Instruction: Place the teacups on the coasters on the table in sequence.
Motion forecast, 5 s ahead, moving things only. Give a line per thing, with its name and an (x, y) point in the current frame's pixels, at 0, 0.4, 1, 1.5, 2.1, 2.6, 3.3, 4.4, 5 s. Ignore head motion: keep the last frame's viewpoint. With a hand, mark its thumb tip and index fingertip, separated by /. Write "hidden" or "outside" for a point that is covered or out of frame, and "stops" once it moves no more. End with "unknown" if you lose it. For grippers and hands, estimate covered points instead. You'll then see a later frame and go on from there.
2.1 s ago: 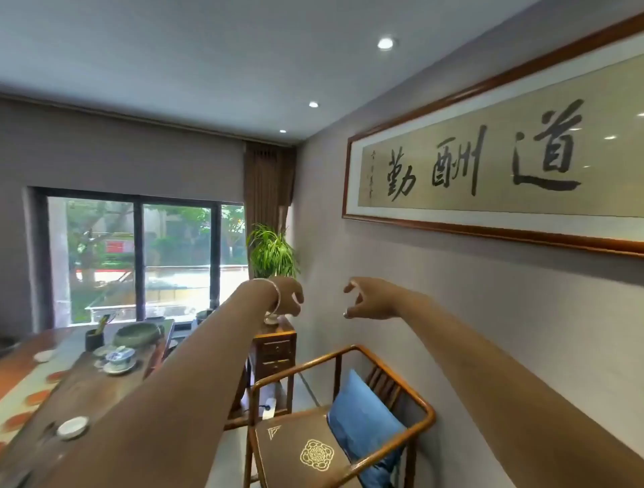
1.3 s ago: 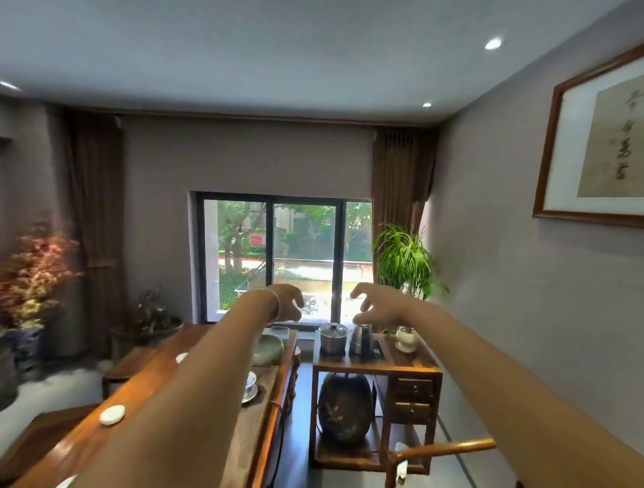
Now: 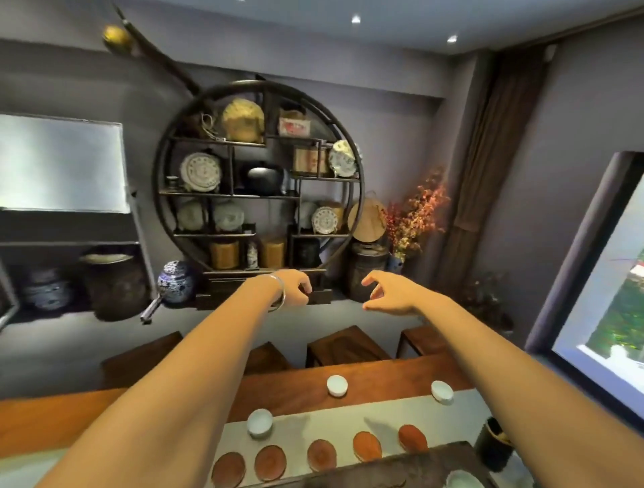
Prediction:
white porcelain teacup: hidden hidden hidden (155, 422) (153, 426) (156, 428) (171, 459) (175, 466) (176, 465)
white porcelain teacup: (260, 423) (260, 423) (260, 423) (260, 423) (256, 419) (255, 419) (247, 416) (217, 445) (219, 443)
left hand: (305, 301)/(311, 292) (249, 314)/(255, 306) (236, 370)/(242, 362) (227, 424)/(233, 414) (159, 436)/(140, 421) (168, 435)/(150, 425) (183, 470)/(174, 446) (182, 473)/(167, 449) (186, 461)/(174, 432)
right hand: (362, 307)/(362, 285) (312, 311)/(312, 288) (271, 368)/(272, 347) (268, 427)/(274, 404) (246, 440)/(259, 412) (248, 435)/(260, 411) (238, 438)/(252, 409) (211, 464)/(225, 437) (221, 462)/(239, 425)

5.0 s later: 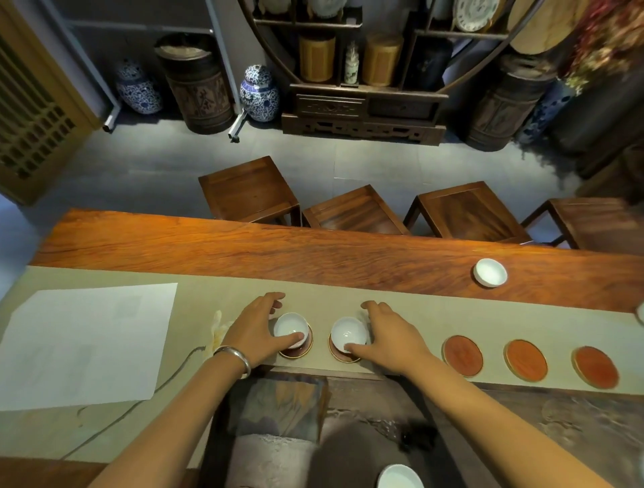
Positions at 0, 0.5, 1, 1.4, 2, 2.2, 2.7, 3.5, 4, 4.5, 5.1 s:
white porcelain teacup: (490, 273) (490, 273) (490, 272) (483, 272) (475, 271) (459, 280) (419, 324) (400, 338) stops
white porcelain teacup: (640, 313) (640, 313) outside (640, 315) (628, 319) (596, 313) (524, 317) (470, 337) (461, 342) (461, 345) (467, 346)
left hand: (304, 335)/(285, 294) (431, 298)/(423, 257) (499, 291)/(486, 257) (499, 289)/(485, 258) (489, 288)/(476, 258) (475, 299)/(459, 267) (437, 345)/(418, 308) (415, 354)/(399, 318) (414, 355)/(401, 318) (416, 357)/(400, 313) (338, 359)/(325, 319)
right hand: (344, 343)/(361, 301) (532, 326)/(558, 305) (643, 330)/outside (637, 320)/outside (627, 325)/outside (596, 321)/(624, 309) (520, 330)/(543, 308) (463, 349)/(482, 324) (452, 352)/(471, 328) (450, 357)/(468, 327) (399, 416)/(401, 365)

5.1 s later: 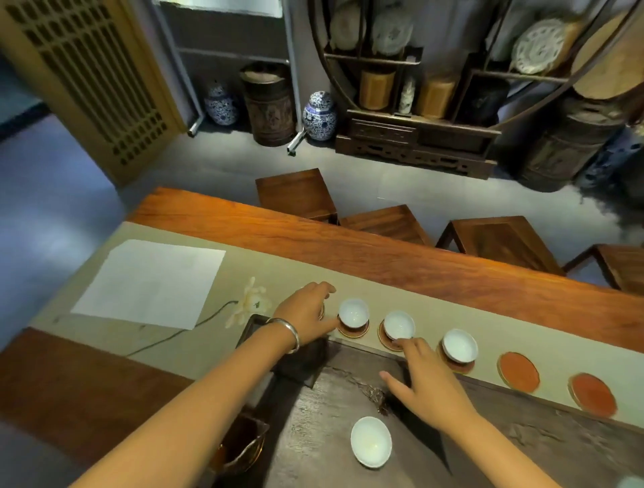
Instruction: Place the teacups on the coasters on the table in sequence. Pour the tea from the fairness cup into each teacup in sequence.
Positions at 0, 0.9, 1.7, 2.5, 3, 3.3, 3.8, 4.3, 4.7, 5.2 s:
white porcelain teacup: (370, 442) (369, 439) (502, 416) (551, 380) (529, 369) stops
left hand: (339, 319)/(334, 288) (365, 461)/(365, 423) (503, 436)/(511, 404) (551, 391)/(553, 368) (531, 376)/(526, 357) (526, 375)/(525, 355) (519, 367)/(522, 342) (430, 331)/(431, 308) (272, 370)/(270, 339) (171, 446)/(187, 412)
right hand: (379, 370)/(391, 336) (367, 467)/(375, 417) (497, 433)/(518, 396) (548, 394)/(570, 371) (524, 379)/(542, 357) (520, 380)/(538, 358) (522, 377)/(546, 348) (458, 358)/(461, 328) (335, 393)/(335, 354) (265, 440)/(273, 398)

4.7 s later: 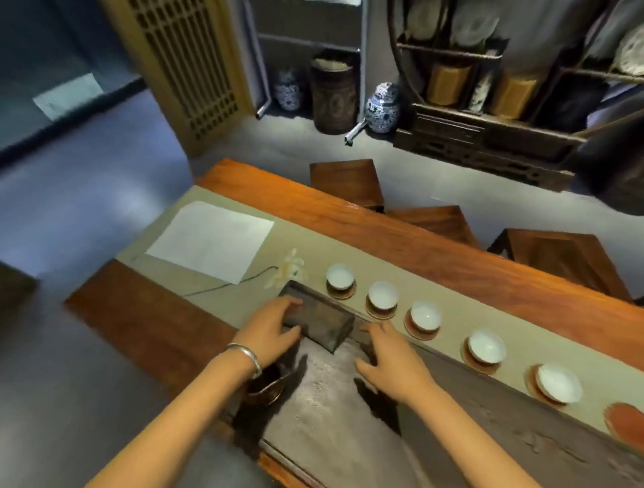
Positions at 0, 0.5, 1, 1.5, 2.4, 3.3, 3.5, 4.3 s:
glass fairness cup (tea pitcher): (265, 385) (265, 385) (259, 378) (260, 379) (261, 377) (260, 374) (259, 365) (296, 313)
left hand: (300, 325)/(302, 299) (211, 369)/(226, 346) (227, 385)/(222, 386) (230, 406)/(230, 395) (237, 403)/(231, 390) (232, 395)/(236, 407) (231, 384)/(231, 397) (273, 320)/(278, 333)
right hand: (353, 357)/(359, 325) (286, 382)/(298, 351) (252, 409)/(286, 365) (247, 406)/(280, 362) (245, 404)/(280, 359) (241, 400)/(277, 353) (239, 392)/(280, 346) (281, 336)/(314, 297)

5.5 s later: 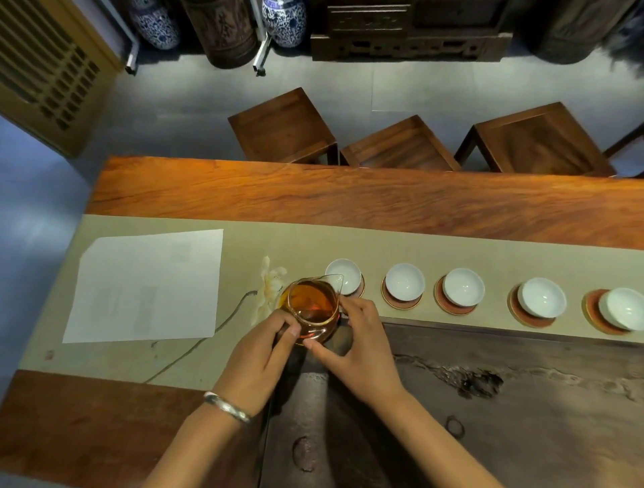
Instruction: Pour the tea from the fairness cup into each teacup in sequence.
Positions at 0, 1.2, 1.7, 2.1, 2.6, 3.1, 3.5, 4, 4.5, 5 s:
left hand: (298, 326)/(304, 337) (303, 314)/(306, 323) stops

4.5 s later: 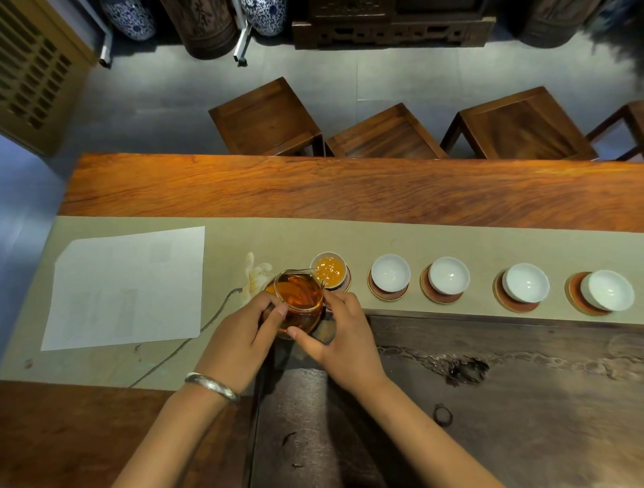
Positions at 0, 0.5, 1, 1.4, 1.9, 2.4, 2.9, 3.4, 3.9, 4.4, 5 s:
glass fairness cup (tea pitcher): (296, 301) (296, 301) (291, 300) (305, 300) (357, 312) (371, 309) stops
left hand: (284, 307)/(288, 319) (283, 310)/(287, 318) (274, 314)/(280, 324) (285, 317)/(292, 328) (343, 323)/(350, 337) (369, 326)/(370, 331) (364, 316)/(370, 327) (362, 316)/(368, 327) (360, 314)/(366, 326) (362, 313)/(368, 324) (364, 313)/(370, 323)
right hand: (289, 330)/(311, 286) (289, 331)/(311, 287) (285, 333)/(315, 280) (299, 333)/(330, 281) (348, 343)/(368, 289) (366, 341)/(378, 289) stops

